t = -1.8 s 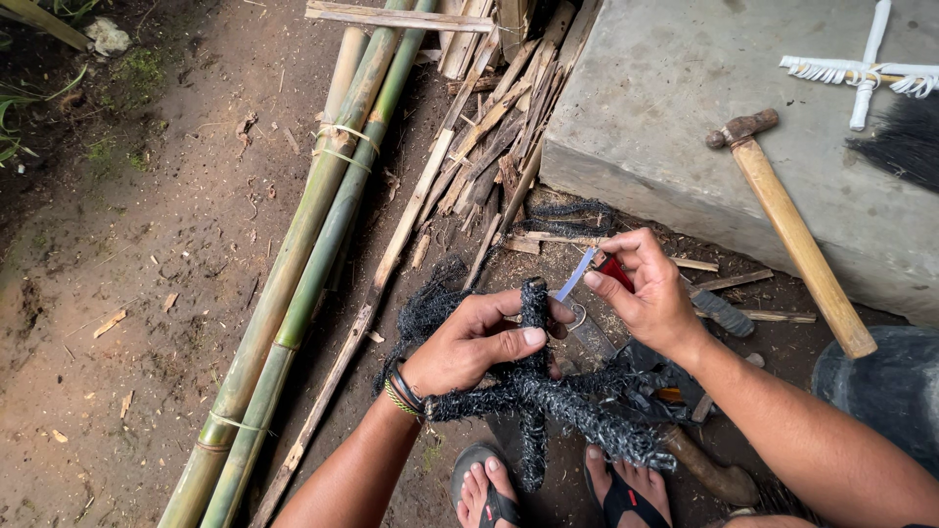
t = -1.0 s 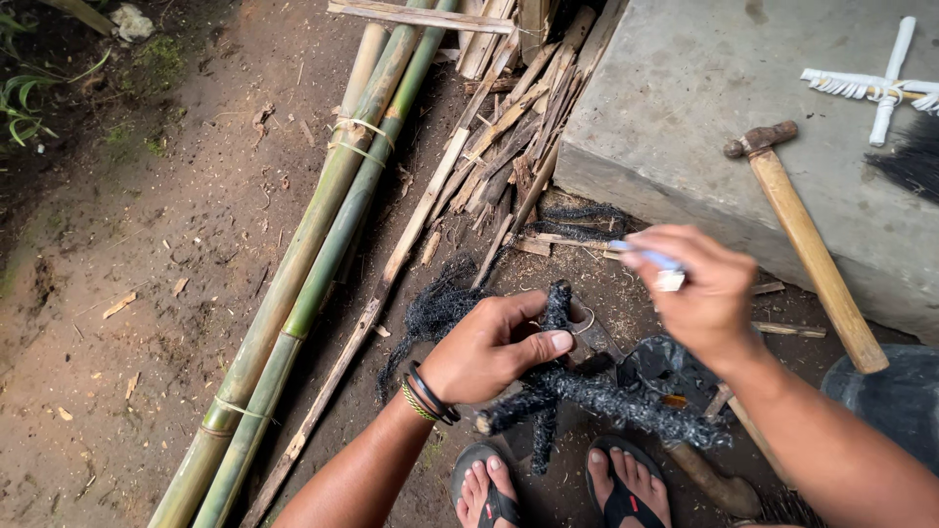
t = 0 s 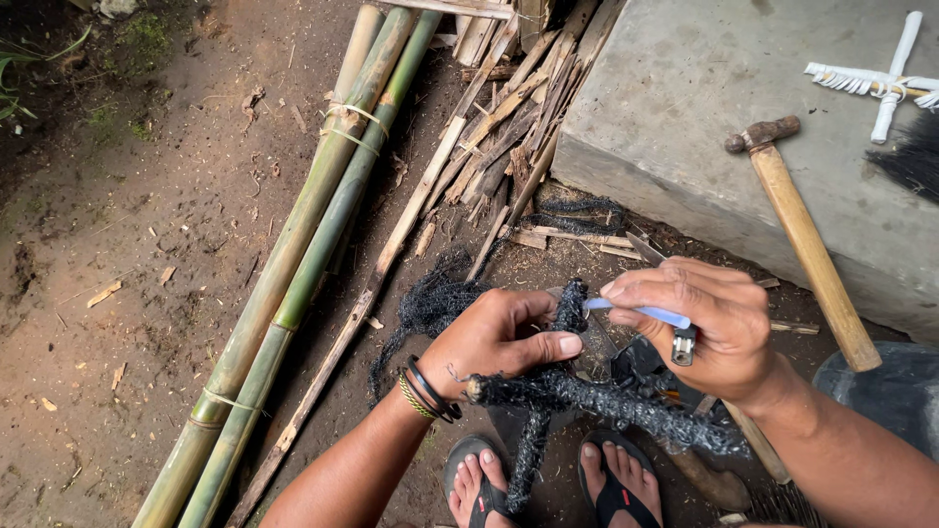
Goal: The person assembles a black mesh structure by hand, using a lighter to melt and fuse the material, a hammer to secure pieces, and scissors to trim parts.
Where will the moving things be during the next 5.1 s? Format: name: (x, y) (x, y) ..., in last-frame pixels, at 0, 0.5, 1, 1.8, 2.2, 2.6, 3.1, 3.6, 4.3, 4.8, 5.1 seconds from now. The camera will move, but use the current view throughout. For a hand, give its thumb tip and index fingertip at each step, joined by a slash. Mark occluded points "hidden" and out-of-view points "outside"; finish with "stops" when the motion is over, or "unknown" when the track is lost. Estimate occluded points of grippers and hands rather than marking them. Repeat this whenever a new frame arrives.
black fiber-wrapped stick cross: (552, 389) (552, 392) (548, 398) (545, 395) (542, 405) (548, 398) (543, 383) (510, 302) (462, 252) (488, 249) (506, 238)
translucent glue stick: (640, 309) (638, 319) (652, 295) (650, 295) (677, 284) (644, 323) (615, 300) (753, 203) (837, 197) (843, 201) (848, 204)
red lighter: (684, 343) (682, 358) (694, 338) (696, 336) (727, 328) (680, 381) (642, 375) (772, 212) (867, 204) (889, 226) (889, 226)
left hand: (580, 348)/(562, 351) (580, 351)/(554, 355) (572, 357)/(580, 348) (562, 344)/(585, 331) (558, 353)/(586, 341) (571, 356)/(581, 349) (567, 343)/(573, 340) (501, 275)/(503, 268) (448, 225)/(420, 238) (477, 230)/(452, 241) (490, 228)/(471, 235)
right hand: (611, 313)/(622, 295) (609, 327)/(617, 310) (626, 287)/(643, 274) (625, 289)/(641, 277) (657, 282)/(665, 274) (619, 323)/(632, 304) (627, 326)/(620, 305) (742, 220)/(751, 216) (849, 223)/(879, 196) (742, 224)/(755, 214) (537, 312)/(541, 272)

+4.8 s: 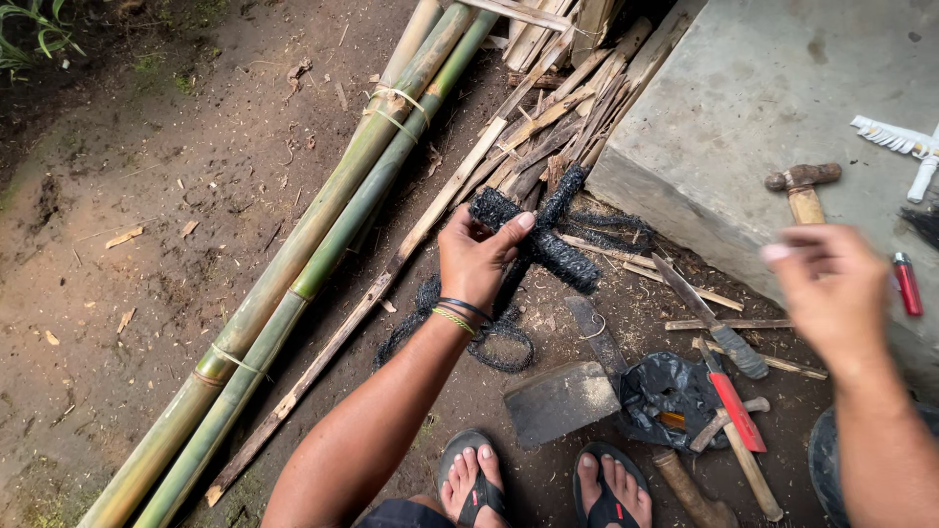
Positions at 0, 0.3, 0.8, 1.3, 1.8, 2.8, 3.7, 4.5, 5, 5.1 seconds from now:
black fiber-wrapped stick cross: (534, 239) (556, 230) (614, 230) (625, 228) (726, 116) (712, 115) (732, 93) (786, 56) (762, 79) (762, 75)
left hand: (528, 219)/(499, 227) (543, 218)/(521, 223) (560, 272)/(539, 255) (556, 282)/(552, 253) (527, 302)/(523, 285) (523, 310)/(520, 299) (520, 317)/(519, 306) stops
right hand: (776, 252)/(789, 246) (572, 307)/(579, 270) (628, 266)/(636, 240) (645, 255)/(639, 232) (771, 135)/(751, 111) (754, 172)/(751, 143) (721, 162)/(742, 163) (778, 120)/(785, 118) (756, 136)/(780, 125) (760, 134)/(783, 118)

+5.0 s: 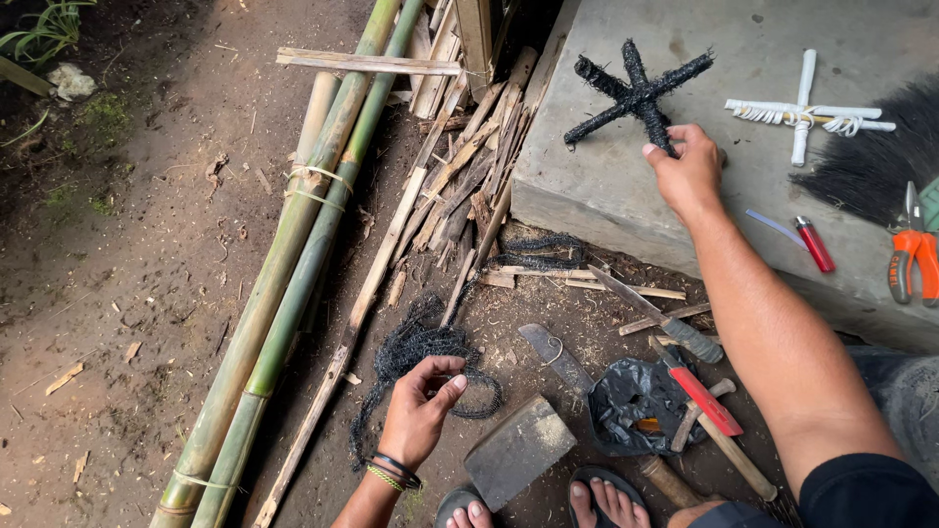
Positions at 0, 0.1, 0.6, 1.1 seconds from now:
black fiber-wrapped stick cross: (640, 97) (638, 95) (650, 105) (667, 69)
right hand: (649, 149)/(668, 134) (651, 147)/(668, 128) (674, 128)/(719, 98) (697, 85)/(709, 61)

